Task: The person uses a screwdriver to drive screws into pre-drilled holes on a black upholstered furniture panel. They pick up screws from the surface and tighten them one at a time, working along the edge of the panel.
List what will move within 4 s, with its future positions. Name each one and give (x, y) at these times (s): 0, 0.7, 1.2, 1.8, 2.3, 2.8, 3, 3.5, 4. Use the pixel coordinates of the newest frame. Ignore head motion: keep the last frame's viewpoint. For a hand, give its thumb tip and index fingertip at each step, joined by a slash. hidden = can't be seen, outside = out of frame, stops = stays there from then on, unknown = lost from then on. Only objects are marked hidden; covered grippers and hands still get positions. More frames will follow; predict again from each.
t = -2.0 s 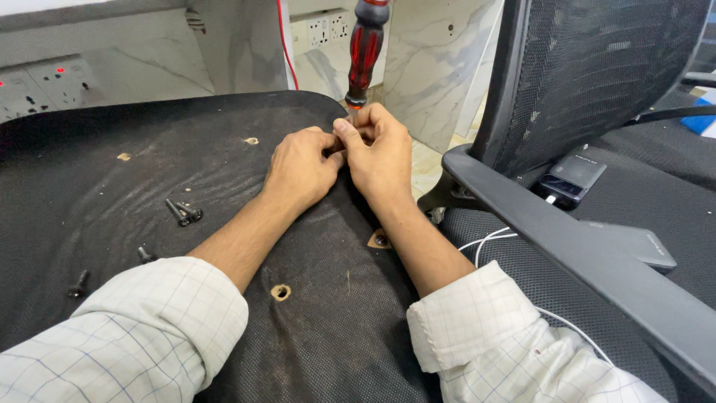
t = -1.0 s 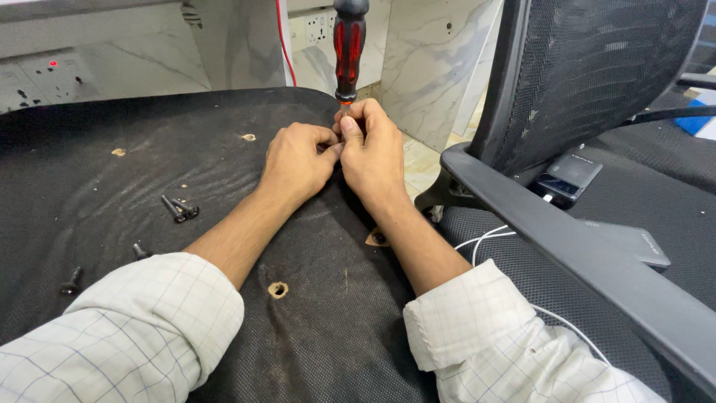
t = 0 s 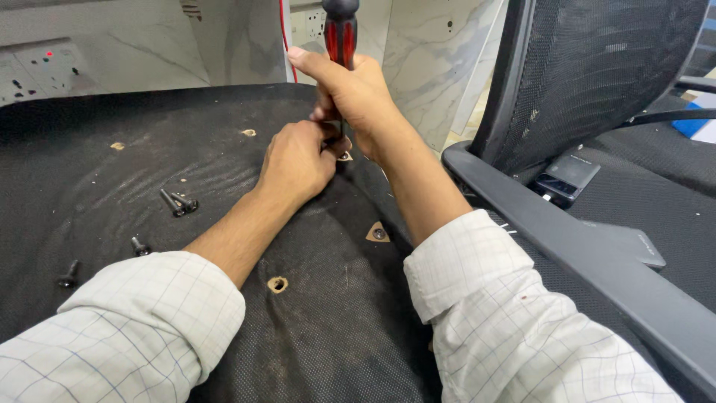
red and black screwdriver: (341, 65) (336, 68) (331, 73) (349, 61) (349, 70) (348, 71) (352, 71) (350, 67) (359, 65)
right hand: (302, 50)/(323, 79) (333, 89)/(342, 77) (322, 90)/(338, 79) (313, 33)/(338, 75) (305, 43)/(331, 70) (300, 43)/(331, 62) (305, 41)/(334, 59) (303, 30)/(324, 55) (325, 28)/(337, 64)

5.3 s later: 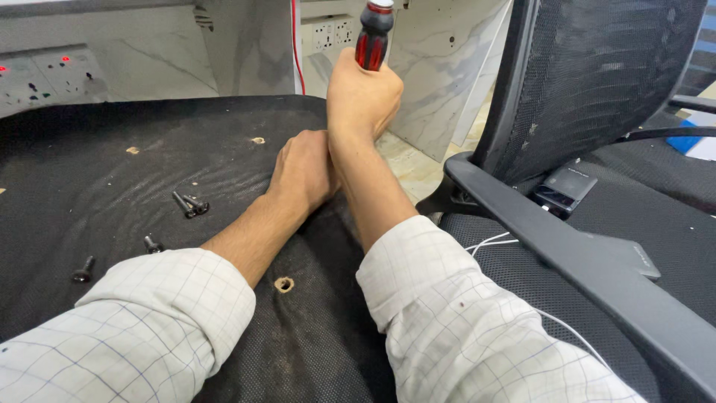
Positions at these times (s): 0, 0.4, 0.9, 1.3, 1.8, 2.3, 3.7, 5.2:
red and black screwdriver: (367, 69) (359, 66) (354, 66) (364, 69) (361, 71) (366, 65) (352, 73) (352, 75)
right hand: (352, 54)/(347, 79) (325, 57)/(342, 78) (319, 53)/(327, 67) (334, 58)/(352, 72) (322, 47)/(344, 66) (345, 43)/(349, 65) (307, 56)/(319, 67) (316, 69)/(334, 80)

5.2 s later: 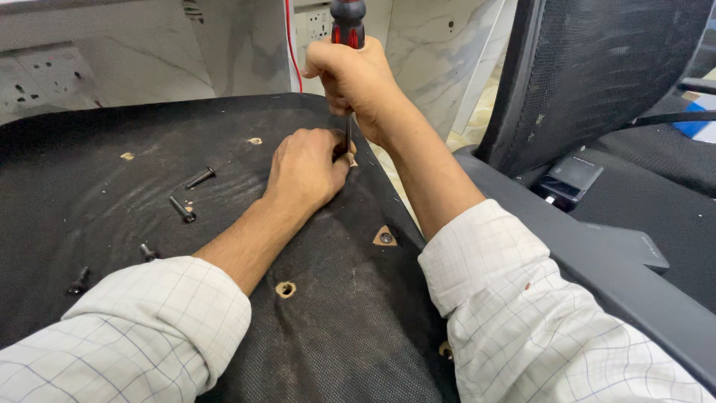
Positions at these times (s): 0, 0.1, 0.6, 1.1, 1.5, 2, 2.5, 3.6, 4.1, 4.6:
red and black screwdriver: (348, 65) (353, 66) (355, 65) (344, 66) (363, 64) (348, 68) (366, 62) (403, 92) (397, 116) (345, 104)
black screw: (200, 178) (200, 178) (200, 178) (200, 178) (200, 178) (200, 178) (200, 178) hidden hidden (191, 222)
left hand: (349, 156)/(348, 151) (348, 156)/(345, 151) (349, 154)/(344, 149) (346, 154)/(343, 152) (347, 151)/(341, 149) (347, 151)/(346, 151) (348, 158)/(346, 150) (262, 193)/(261, 183) (217, 208)/(219, 190) (199, 229)/(197, 218)
right hand: (310, 60)/(330, 71) (320, 58)/(333, 73) (330, 42)/(336, 66) (304, 61)/(332, 76) (340, 39)/(340, 64) (301, 40)/(319, 55) (333, 39)/(347, 55) (349, 103)/(350, 126) (350, 108)/(350, 138) (305, 120)/(312, 151)

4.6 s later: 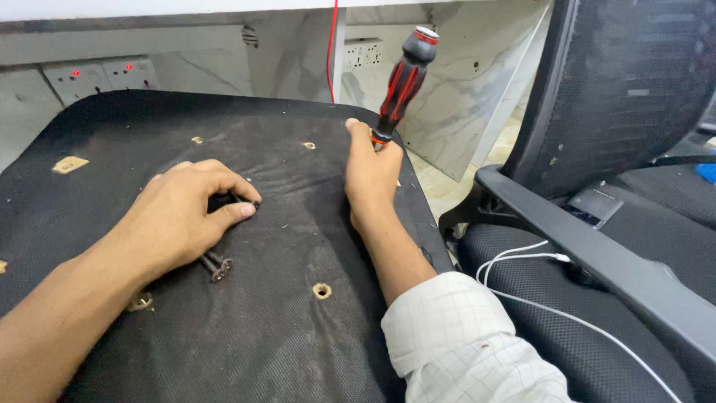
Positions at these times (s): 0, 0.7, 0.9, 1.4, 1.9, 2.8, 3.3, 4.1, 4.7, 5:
red and black screwdriver: (393, 109) (379, 115) (393, 122) (430, 137) (397, 127) (404, 129) (405, 130) (409, 128) (428, 140) (438, 144)
black screw: (246, 204) (245, 213) (287, 153) (330, 133) (340, 130) (333, 141) (329, 124) (338, 135) (326, 133) (296, 117)
left hand: (252, 211)/(250, 201) (244, 213)/(245, 201) (279, 162)/(279, 156) (334, 145)/(326, 137) (343, 142)/(335, 133) (348, 149)/(339, 146) (343, 132)/(334, 128) (344, 148)/(338, 139) (337, 142)/(326, 134) (310, 119)/(308, 122)
right hand: (354, 120)/(357, 149) (342, 129)/(346, 158) (364, 133)/(358, 162) (388, 133)/(373, 160) (363, 136)/(368, 140) (368, 136)/(371, 141) (371, 135)/(373, 140) (369, 137)/(371, 142) (387, 141)/(387, 148) (396, 144)/(397, 151)

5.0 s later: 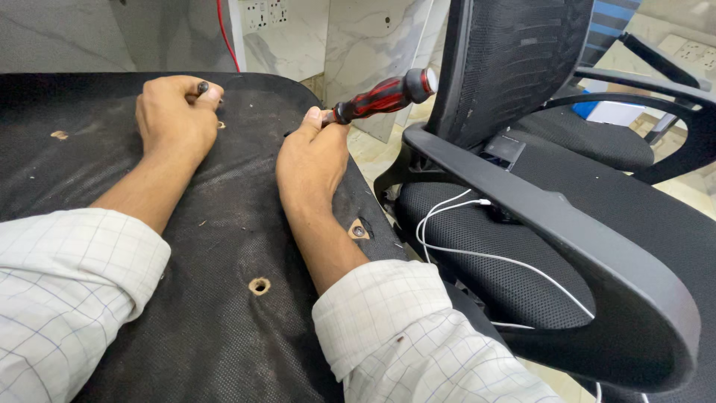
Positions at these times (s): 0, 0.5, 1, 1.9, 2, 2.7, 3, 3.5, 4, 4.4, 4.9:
red and black screwdriver: (360, 106) (373, 112) (332, 83) (290, 61) (289, 61) (265, 44) (245, 36) (226, 35) (214, 37) (223, 42) (213, 51)
black screw: (201, 90) (208, 101) (219, 110) (223, 109) (225, 108) hidden hidden hidden hidden hidden hidden
left hand: (217, 90)/(215, 94) (222, 106)/(214, 106) (229, 121)/(217, 119) (230, 119)/(219, 116) (230, 118)/(218, 116) (231, 117)/(226, 113) (227, 118)/(227, 116) (229, 109)/(224, 115) (228, 110)/(221, 118) (225, 113)/(219, 118) (222, 113)/(215, 123)
right hand: (316, 109)/(320, 118) (329, 111)/(333, 121) (291, 92)/(296, 99) (251, 69)/(254, 79) (252, 70)/(252, 82) (235, 69)/(244, 77) (219, 67)/(236, 81) (220, 82)/(229, 89) (218, 80)/(220, 79) (212, 85)/(229, 87) (210, 87)/(228, 94)

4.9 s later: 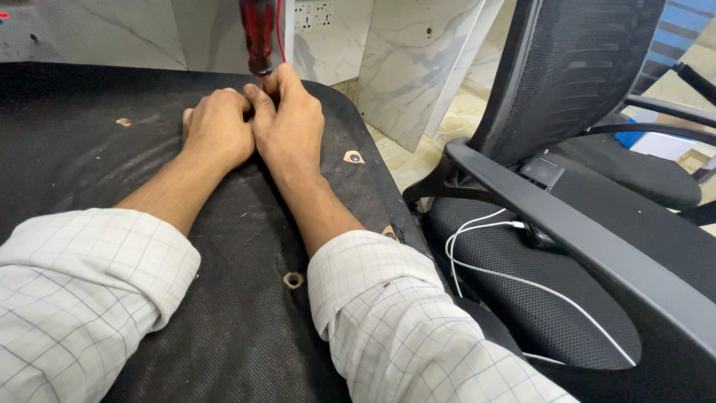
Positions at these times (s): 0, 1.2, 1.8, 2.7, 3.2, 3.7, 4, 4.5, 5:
red and black screwdriver: (260, 50) (274, 54) (284, 58) (277, 59) (280, 54) (274, 52) stops
left hand: (259, 110)/(252, 119) (266, 103)/(254, 117) (272, 100)/(259, 113) (270, 101)/(260, 116) (269, 102)/(264, 119) (271, 103)/(264, 117) (270, 105)/(264, 115) (270, 103)/(267, 117) (267, 96)/(266, 106)
right hand: (252, 85)/(269, 93) (256, 67)/(283, 55) (267, 70)/(291, 62) (259, 67)/(288, 58) (264, 66)/(286, 49) (260, 68)/(284, 46) (259, 67)/(281, 51) (259, 63)/(276, 49) (250, 59)/(277, 59)

